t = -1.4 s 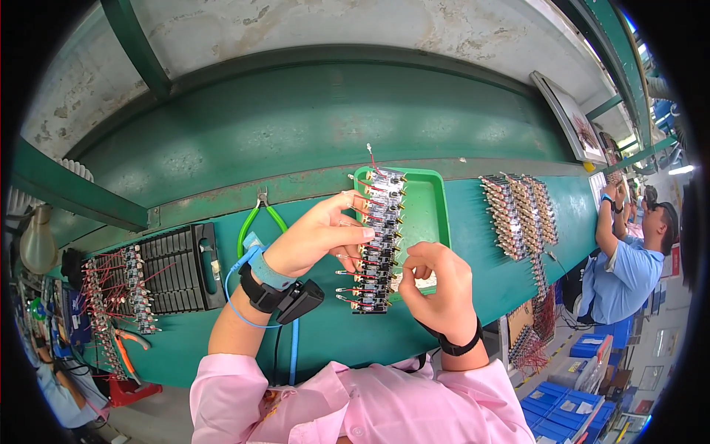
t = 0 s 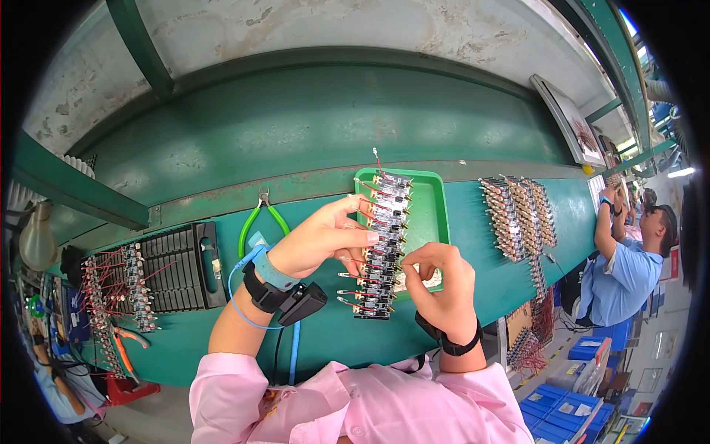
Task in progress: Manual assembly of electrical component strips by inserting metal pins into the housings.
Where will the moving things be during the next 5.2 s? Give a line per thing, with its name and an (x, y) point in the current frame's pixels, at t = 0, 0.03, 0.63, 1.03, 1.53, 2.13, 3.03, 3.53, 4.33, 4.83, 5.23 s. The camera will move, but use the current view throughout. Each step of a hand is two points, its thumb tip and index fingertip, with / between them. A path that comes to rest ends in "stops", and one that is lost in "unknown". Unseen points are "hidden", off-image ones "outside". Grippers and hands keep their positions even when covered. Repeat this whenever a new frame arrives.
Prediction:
circuit board strip with red wires: (383, 245) (383, 245) (375, 232) (363, 215) (373, 228) (373, 226) (375, 229) (376, 230) (362, 217) stops
left hand: (378, 233)/(380, 219) (378, 233)/(381, 218) (365, 221)/(367, 205) (352, 204)/(353, 191) (365, 218)/(365, 201) (364, 215)/(364, 200) (367, 218)/(367, 203) (367, 218)/(368, 202) (352, 204)/(354, 189) stops
right hand: (412, 268)/(420, 252) (412, 268)/(421, 253) (403, 270)/(405, 265) (394, 273)/(393, 271) (402, 261)/(404, 260) (410, 265)/(410, 264) (410, 267)/(408, 264) (409, 265)/(407, 261) (404, 302)/(398, 297) (405, 275)/(405, 268) (393, 265)/(393, 262)

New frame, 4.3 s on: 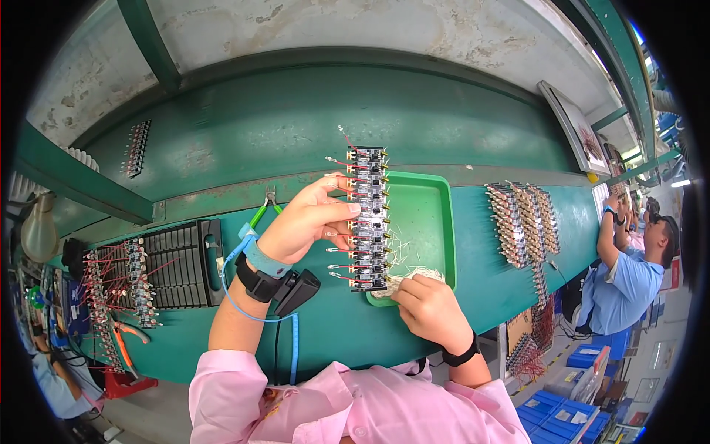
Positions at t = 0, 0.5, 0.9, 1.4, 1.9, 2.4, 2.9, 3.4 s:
left hand: (359, 206)/(361, 190) (358, 206)/(361, 193) (360, 208)/(361, 195) (365, 215)/(367, 200) (371, 217)/(371, 202) stops
right hand: (407, 305)/(401, 300) (409, 278)/(409, 271) (397, 267)/(397, 264) (409, 260)/(411, 253) (408, 265)/(413, 253) (410, 269)/(425, 253) (412, 276)/(424, 263) unknown

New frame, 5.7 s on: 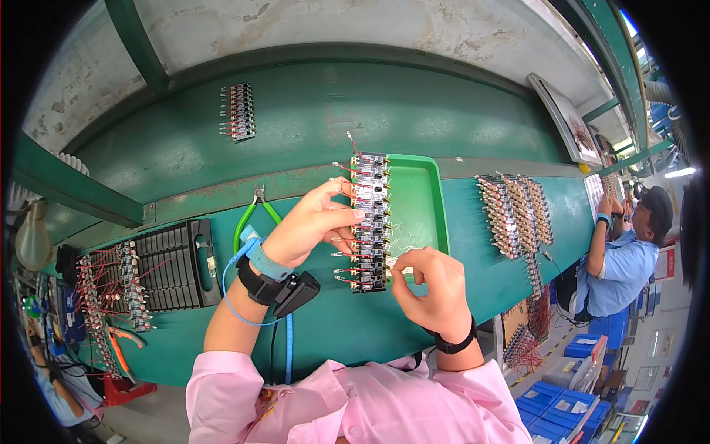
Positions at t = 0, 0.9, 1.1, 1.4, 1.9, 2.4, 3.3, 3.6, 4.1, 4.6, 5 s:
circuit board strip with red wires: (369, 222) (367, 224) (366, 224) (368, 227) (362, 221) (361, 221) (361, 222) (359, 224) (366, 224) (372, 195) (431, 124)
left hand: (363, 211)/(362, 197) (365, 211)/(364, 197) (363, 212)/(361, 198) (361, 215)/(361, 200) (360, 208)/(360, 195) (359, 207)/(361, 192) (360, 208)/(362, 194) (359, 207)/(361, 194) (363, 211)/(364, 198) (351, 188)/(351, 172) (339, 185)/(357, 178)
right hand: (401, 269)/(406, 262) (404, 273)/(403, 264) (405, 273)/(404, 264) (403, 269)/(411, 259) (411, 267)/(440, 254) (402, 279)/(430, 266) (403, 281)/(423, 276) (404, 280)/(425, 268) (407, 271)/(423, 268) (397, 255)/(392, 269) (458, 181)/(454, 191)

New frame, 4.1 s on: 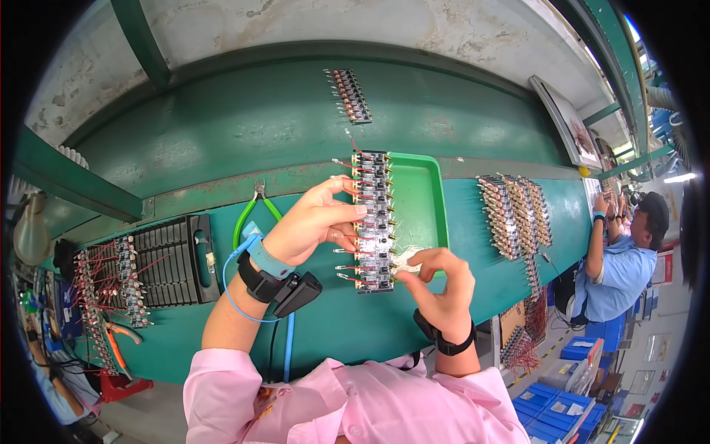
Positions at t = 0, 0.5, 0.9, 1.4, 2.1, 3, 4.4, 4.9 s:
circuit board strip with red wires: (374, 221) (372, 192) (438, 125) (441, 100) (514, 119) stops
circuit board strip with red wires: (352, 97) (352, 97) (352, 97) (352, 97) (399, 80) (345, 172) (356, 210) (356, 210)
left hand: (365, 210)/(366, 196) (354, 186)/(353, 170) (342, 182)/(360, 176) (344, 188)/(362, 184) (335, 182)/(350, 181) (324, 170)/(338, 159) (349, 193)/(357, 178) (351, 193)/(358, 177)
right hand: (408, 270)/(424, 267) (398, 254)/(392, 267) (460, 182)/(455, 191) (451, 128)/(450, 129) (403, 124)/(419, 118) (372, 241)/(385, 204) (382, 274)/(380, 268) (394, 257)/(390, 252)

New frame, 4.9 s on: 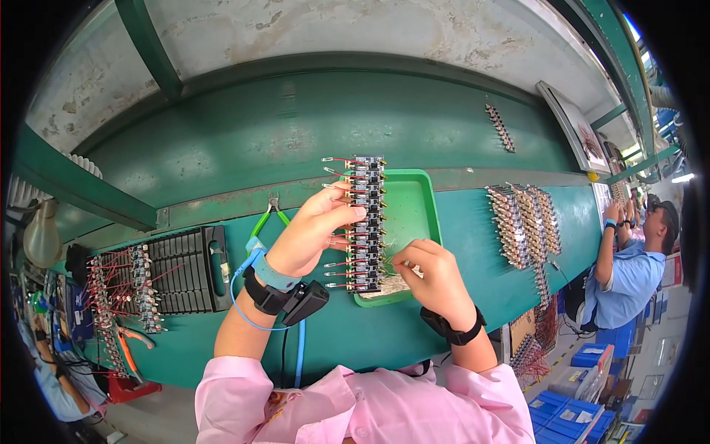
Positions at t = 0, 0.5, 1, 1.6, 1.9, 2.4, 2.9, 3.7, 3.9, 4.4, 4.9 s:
circuit board strip with red wires: (366, 224) (349, 213) (354, 214) (347, 201) (349, 206) (359, 215) (347, 209) (335, 201) (336, 202) (340, 200) (342, 200)
green plastic tray: (395, 235) (394, 235) (400, 220) stops
left hand: (362, 207)/(368, 190) (344, 196)/(355, 181) (345, 196)/(351, 181) (333, 187)/(338, 166) (337, 188)/(341, 170) (350, 196)/(355, 183) (339, 191)/(345, 175) (323, 181)/(331, 160) (324, 182)/(331, 162) (320, 183)/(327, 162) (317, 183)/(325, 161)
right hand: (404, 268)/(400, 263) (388, 303)/(387, 294) (385, 282)/(387, 272) (366, 268)/(373, 259) (392, 250)/(392, 244) (397, 249)/(394, 243) (371, 307)/(365, 303) (384, 279)/(385, 276) (375, 291)/(378, 286) (371, 318)/(371, 312) (397, 253)/(396, 250)

